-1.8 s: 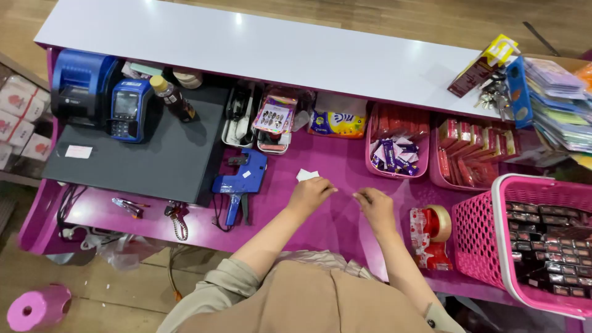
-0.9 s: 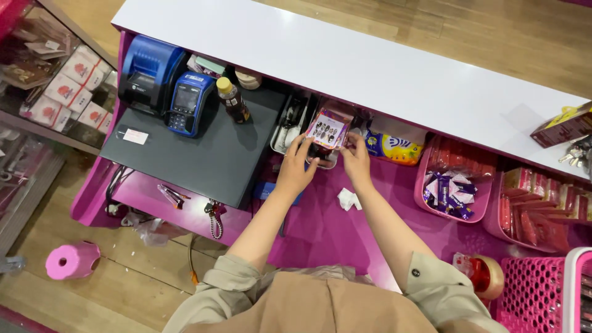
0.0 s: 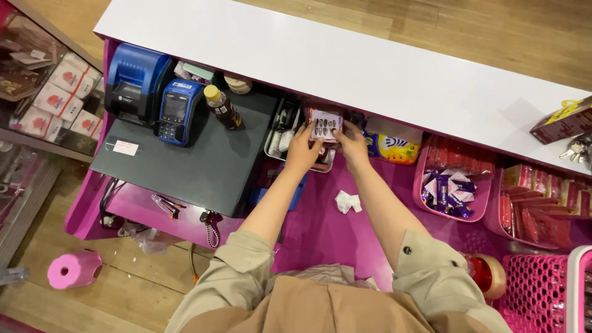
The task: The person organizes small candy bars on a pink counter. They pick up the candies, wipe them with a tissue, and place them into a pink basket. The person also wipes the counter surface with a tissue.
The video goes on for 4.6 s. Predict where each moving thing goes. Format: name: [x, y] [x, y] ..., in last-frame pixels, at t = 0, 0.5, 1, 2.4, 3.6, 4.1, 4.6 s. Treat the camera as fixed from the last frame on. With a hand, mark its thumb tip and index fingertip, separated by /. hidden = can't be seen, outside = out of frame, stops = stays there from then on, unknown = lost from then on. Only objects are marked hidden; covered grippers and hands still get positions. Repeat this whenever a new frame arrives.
stack of pink press-on nail packets: [325, 124] [341, 138] [363, 170] [349, 168] stops
left hand: [322, 138]/[316, 122] [331, 160]/[329, 142] [354, 198]/[352, 179] [291, 159]/[287, 144] [290, 143]/[288, 129] [294, 145]/[287, 123] [275, 117]/[277, 114]
right hand: [333, 130]/[344, 121] [346, 154]/[355, 147] [365, 190]/[373, 185] [311, 167]/[307, 149] [320, 164]/[322, 143] [311, 162]/[313, 140] [310, 160]/[313, 138]

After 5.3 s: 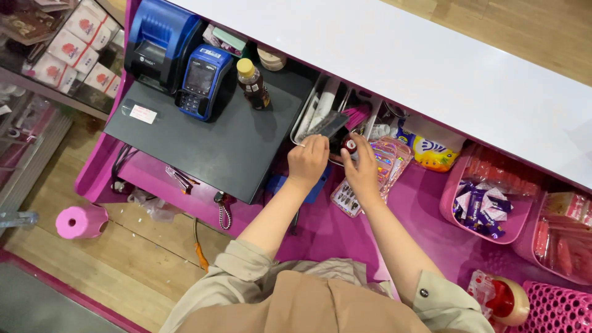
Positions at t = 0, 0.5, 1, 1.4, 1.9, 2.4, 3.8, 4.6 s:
flat black packet: [328, 125] [329, 126] [345, 133] [348, 124] [352, 124] [352, 124] hidden hidden
long white remote control: [323, 106] [323, 106] [323, 106] [323, 106] [322, 109] [317, 110] [339, 133] [345, 134]
left hand: [323, 136]/[323, 149] [315, 137]/[307, 143] [335, 137]/[325, 140] [340, 129]/[334, 123] [320, 139]/[315, 126] [312, 134]/[308, 129] [327, 162]/[325, 153] [338, 164]/[336, 154]
right hand: [343, 149]/[350, 135] [340, 148]/[347, 135] [348, 147]/[360, 135] [347, 149]/[360, 132] [349, 153]/[360, 137] [348, 156]/[359, 139] [354, 157]/[358, 146] [354, 158]/[358, 147]

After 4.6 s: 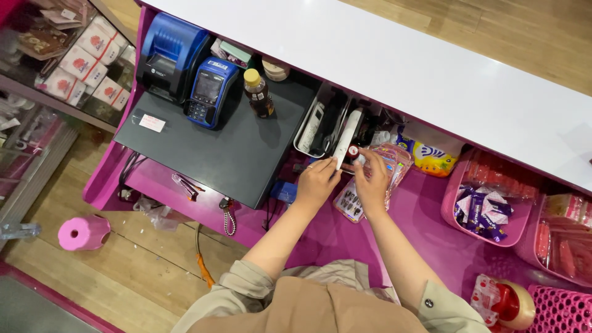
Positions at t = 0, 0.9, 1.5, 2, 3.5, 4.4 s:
long white remote control: [347, 138] [344, 135] [322, 126] stops
left hand: [340, 168]/[339, 159] [336, 164]/[333, 156] [310, 150]/[307, 145] [316, 151]/[315, 143] [211, 211]/[208, 202] [166, 218]/[167, 203]
right hand: [356, 162]/[359, 152] [358, 164]/[360, 154] [358, 164]/[360, 154] [358, 164]/[360, 154] [236, 204]/[225, 194] [190, 203]/[178, 188]

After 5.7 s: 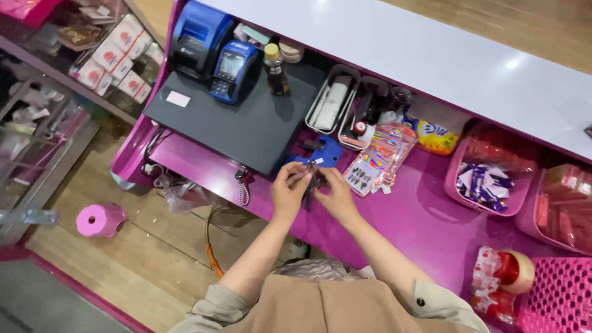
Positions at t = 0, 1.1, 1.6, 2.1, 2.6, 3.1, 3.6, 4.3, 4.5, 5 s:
stack of pink press-on nail packets: [380, 158] [385, 155] [387, 154] [383, 164] [380, 167] [371, 162] [351, 146] [354, 117] [350, 111] [345, 108]
metal nail clipper with orange tip: [313, 176] [411, 164] [415, 159] [414, 170] [410, 169] [404, 159] [394, 164] [380, 132] [379, 126] [396, 153]
left hand: [310, 176]/[301, 164] [384, 177]/[367, 156] [382, 172]/[368, 153] [385, 174]/[379, 141] [375, 175]/[373, 152] [364, 160]/[368, 149] [350, 140]/[343, 130] [352, 122]/[343, 108] [350, 123]/[339, 105] [362, 138]/[357, 118]
right hand: [312, 190]/[317, 170] [392, 160]/[404, 163] [392, 154]/[403, 158] [394, 178]/[405, 165] [386, 176]/[395, 159] [389, 168]/[393, 154] [370, 174]/[384, 146] [361, 126]/[369, 129] [363, 118]/[369, 124] [384, 149]/[388, 148]

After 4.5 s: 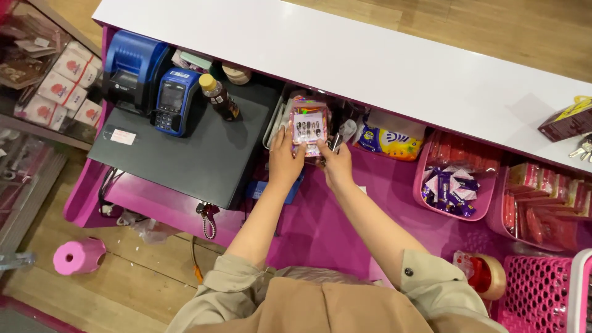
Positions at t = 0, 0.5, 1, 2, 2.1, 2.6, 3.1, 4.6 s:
crumpled white tissue: [363, 190] [363, 190] [365, 201] [352, 192] stops
stack of pink press-on nail packets: [309, 127] [300, 126] [296, 128] stops
metal nail clipper with orange tip: [336, 143] [356, 170] [406, 209] [465, 196] [464, 195] [458, 189] [468, 218] [366, 210]
purple candy bar packet with white label: hidden hidden hidden hidden hidden [440, 184] [434, 196] [354, 241]
left hand: [304, 145]/[291, 127] [315, 162]/[307, 143] [368, 209]/[372, 200] [433, 187]/[434, 174] [433, 189]/[432, 178] [437, 190]/[434, 179] [429, 190]/[427, 185] [362, 220]/[362, 212]
right hand: [317, 138]/[326, 142] [344, 168]/[349, 164] [391, 205]/[396, 204] [462, 204]/[472, 192] [454, 199]/[462, 187] [449, 191]/[456, 183] [483, 193]/[470, 203] [362, 205]/[360, 199]

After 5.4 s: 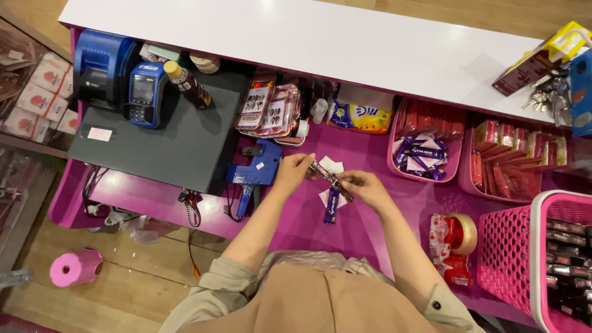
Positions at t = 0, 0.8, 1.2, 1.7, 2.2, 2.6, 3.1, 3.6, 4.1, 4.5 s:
metal nail clipper with orange tip: [329, 179] [325, 176] [325, 178] [325, 180] [338, 198] [337, 200] [335, 202] [329, 198] [332, 189] [329, 179]
left hand: [315, 157]/[319, 165] [321, 162]/[324, 170] [319, 164]/[322, 172] [318, 170]/[321, 175] [327, 172]/[323, 173] [326, 175]/[325, 174] [325, 172]/[321, 173] [324, 166]/[319, 167] stops
right hand: [342, 184]/[338, 174] [324, 182]/[326, 174] [326, 183]/[330, 175] [324, 182]/[327, 176] [331, 179]/[332, 174] [334, 184]/[328, 174] [331, 185]/[327, 173] [329, 182]/[327, 177] [339, 179]/[337, 172] [338, 180]/[339, 171]

